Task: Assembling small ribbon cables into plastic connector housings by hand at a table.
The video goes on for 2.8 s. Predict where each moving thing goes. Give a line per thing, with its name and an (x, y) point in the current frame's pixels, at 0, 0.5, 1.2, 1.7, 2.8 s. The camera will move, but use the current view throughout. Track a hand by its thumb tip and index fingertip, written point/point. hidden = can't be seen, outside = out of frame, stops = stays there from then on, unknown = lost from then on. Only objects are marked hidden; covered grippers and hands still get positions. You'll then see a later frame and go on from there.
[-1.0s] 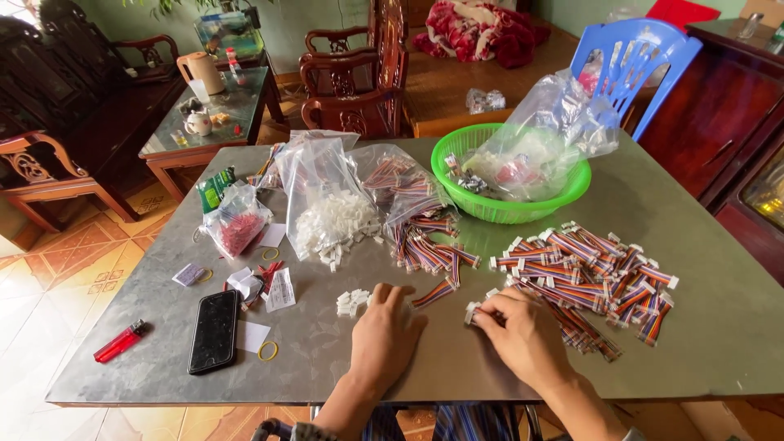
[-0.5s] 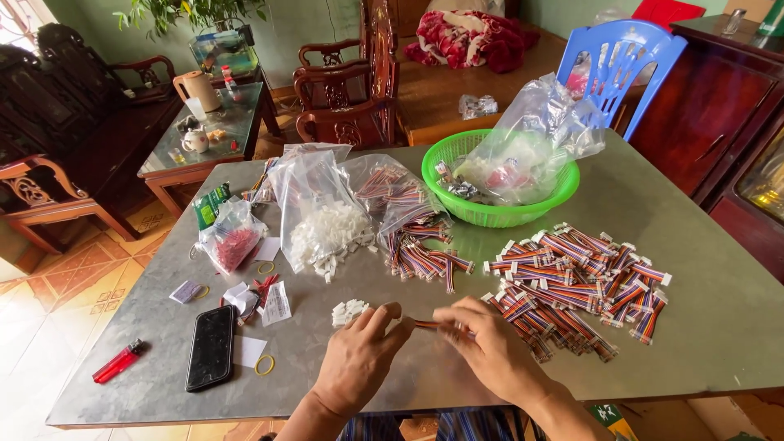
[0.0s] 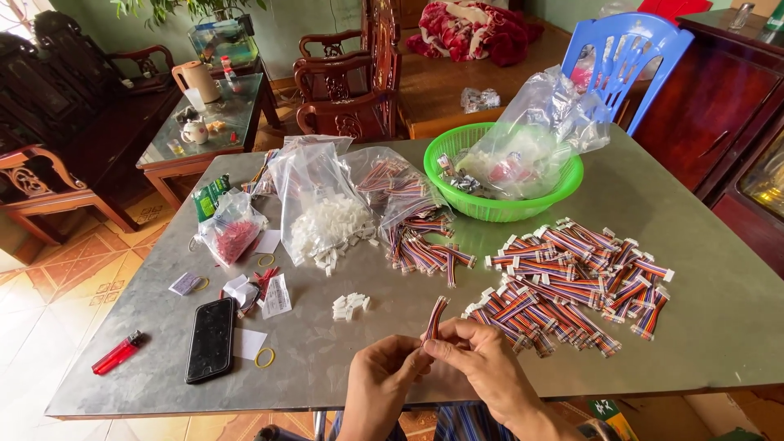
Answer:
striped ribbon cable: (434, 321) (435, 348) (425, 352) (433, 333) (428, 340)
left hand: (428, 348)/(431, 355) (433, 377)/(431, 382) (423, 343)/(420, 354) (410, 326)/(396, 312) (416, 344)/(412, 337)
right hand: (423, 349)/(419, 348) (429, 342)/(432, 353) (418, 356)/(431, 375) (434, 337)/(434, 352) (431, 340)/(430, 354)

